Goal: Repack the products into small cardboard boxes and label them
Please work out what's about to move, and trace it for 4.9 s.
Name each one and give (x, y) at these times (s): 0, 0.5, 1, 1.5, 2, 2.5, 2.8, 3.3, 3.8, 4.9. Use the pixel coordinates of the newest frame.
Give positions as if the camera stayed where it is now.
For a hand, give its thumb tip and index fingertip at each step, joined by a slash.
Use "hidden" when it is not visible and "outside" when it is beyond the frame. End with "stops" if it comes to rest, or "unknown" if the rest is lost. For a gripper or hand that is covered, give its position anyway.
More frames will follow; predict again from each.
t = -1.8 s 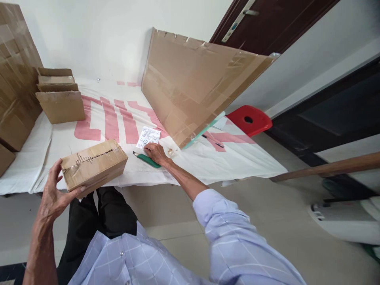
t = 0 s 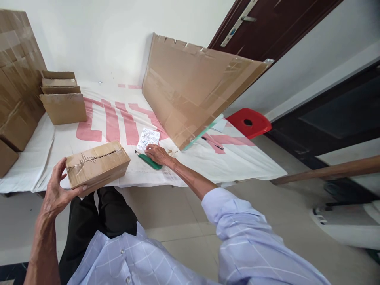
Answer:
small cardboard box with purple product: (98, 167) (98, 168) (101, 174) (99, 176) (100, 173) (99, 164) (95, 167) (102, 170) (84, 172) (87, 170)
left hand: (86, 185)/(66, 157) (87, 187)/(67, 160) (84, 194)/(68, 166) (84, 197)/(73, 170) (82, 193)/(72, 163) (87, 170)/(80, 155) (102, 149)/(94, 150) (106, 152)/(99, 144) (81, 152)/(75, 143) (88, 154)/(84, 150)
right hand: (146, 153)/(147, 157) (145, 165)/(141, 159) (139, 158)/(135, 156) (107, 167)/(104, 162) (105, 150)/(107, 155) (106, 144)/(109, 150) (103, 148)/(103, 153) (139, 147)/(135, 145) (169, 151)/(174, 147) (170, 153)/(172, 148)

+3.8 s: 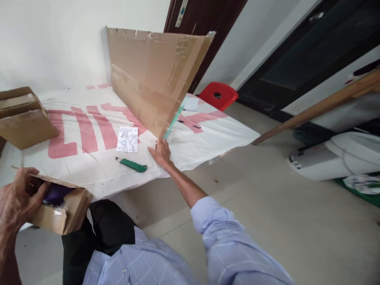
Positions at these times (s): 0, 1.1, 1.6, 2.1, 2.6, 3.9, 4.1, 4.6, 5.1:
small cardboard box with purple product: (56, 204) (56, 203) (66, 196) (66, 196) (67, 196) (68, 197) (67, 196) (75, 186) (104, 160)
crumpled wad of tape: hidden (155, 150) (157, 151) (153, 148) (124, 144) (116, 161) stops
white sheet of stuck labels: (128, 139) (128, 139) (128, 139) (128, 139) (127, 138) (117, 144) stops
left hand: (47, 183)/(38, 175) (52, 186)/(49, 181) (71, 177)/(65, 172) (72, 179)/(65, 172) (69, 180)/(63, 173) (69, 179)/(64, 172) (69, 178)/(63, 170) (61, 178)/(47, 160) (80, 182)/(80, 177)
right hand: (150, 148)/(153, 143) (151, 150)/(151, 145) (72, 230)/(79, 168) (145, 151)/(148, 144) (126, 138)/(126, 135) (111, 167)/(112, 147) (82, 226)/(92, 165) (91, 208)/(98, 161) (126, 178)/(135, 140)

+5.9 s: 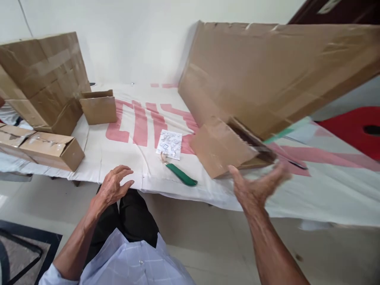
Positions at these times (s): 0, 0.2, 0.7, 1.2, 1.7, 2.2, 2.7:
small taped cardboard box: (55, 150) (55, 150) (54, 153) (64, 156) (93, 160) (100, 159) (80, 162)
green utility knife: (180, 174) (180, 174) (181, 178) (180, 178) (169, 157) (140, 146) (151, 164)
crumpled wad of tape: (163, 158) (163, 158) (163, 158) (163, 158) (153, 149) (133, 163) (133, 163)
left hand: (132, 181)/(134, 175) (108, 173)/(109, 165) (63, 148)/(54, 140) (58, 152)/(57, 152) (73, 164)/(68, 158) (91, 172)/(88, 154) (74, 177)/(68, 160)
right hand: (225, 165)/(276, 156) (221, 175)/(234, 161) (183, 183)/(186, 181) (182, 184)/(185, 180) (175, 166)/(175, 169) (145, 153)/(145, 156) (155, 169)/(155, 165)

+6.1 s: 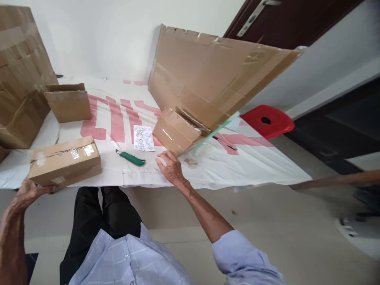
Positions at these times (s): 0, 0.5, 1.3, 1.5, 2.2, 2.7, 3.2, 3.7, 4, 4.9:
small taped cardboard box: (66, 162) (81, 162) (84, 164) (84, 165) (88, 166) (89, 167) (86, 166) (87, 164) (89, 163) (93, 159)
green utility knife: (131, 158) (131, 160) (106, 166) (104, 167) (98, 160) (90, 157) (116, 148) (136, 168) (125, 175) hidden
small white sticker label: hidden hidden hidden hidden hidden hidden hidden (68, 173) (68, 173) (96, 162)
left hand: (62, 179)/(48, 156) (65, 187)/(46, 157) (70, 191)/(50, 157) (72, 192)/(52, 157) (73, 193)/(56, 158) (73, 193)/(57, 158) (68, 193)/(51, 159) (86, 192)/(47, 155) (95, 186)/(56, 152) (104, 171)/(74, 146)
right hand: (158, 159)/(156, 157) (136, 165)/(137, 163) (109, 169)/(108, 168) (104, 169)/(105, 170) (102, 162)/(100, 162) (93, 160)/(94, 161) (114, 148)/(123, 150) (135, 171)/(137, 168) (126, 158)/(124, 153) (94, 158)/(95, 161)

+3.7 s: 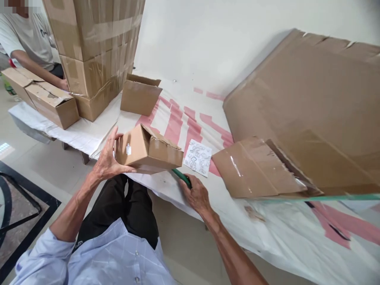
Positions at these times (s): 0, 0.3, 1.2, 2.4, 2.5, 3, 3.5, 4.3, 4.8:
small taped cardboard box: (148, 150) (152, 150) (159, 149) stops
small white sticker label: (128, 150) (128, 150) (156, 151) hidden hidden hidden hidden hidden hidden
left hand: (136, 175)/(118, 126) (146, 173)/(127, 127) (162, 164)/(149, 128) (159, 161)/(151, 130) (157, 160)/(150, 129) (156, 162)/(148, 131) (158, 163)/(148, 131) (161, 164)/(148, 130) (163, 165)/(150, 130)
right hand: (180, 179)/(181, 177) (190, 163)/(189, 156) (162, 148)/(158, 151) (158, 147)/(156, 150) (158, 146)/(156, 149) (155, 145)/(154, 147) (156, 144)/(154, 146) (159, 146)/(157, 149) (161, 146)/(156, 147)

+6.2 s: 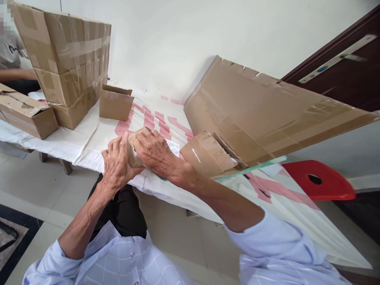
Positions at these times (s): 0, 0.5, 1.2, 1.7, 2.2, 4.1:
small taped cardboard box: (136, 147) (137, 147) (115, 146) stops
small white sticker label: (135, 152) (135, 151) (145, 153) (146, 168) (153, 173) hidden
left hand: (141, 164)/(127, 133) (141, 163)/(127, 133) (111, 158)/(103, 142) (145, 169)/(143, 175) (151, 174)/(149, 179) unknown
right hand: (145, 145)/(137, 147) (143, 145)/(136, 149) (144, 154)/(146, 163) (148, 166)/(149, 171) (155, 173)/(154, 175) (194, 163)/(193, 160)

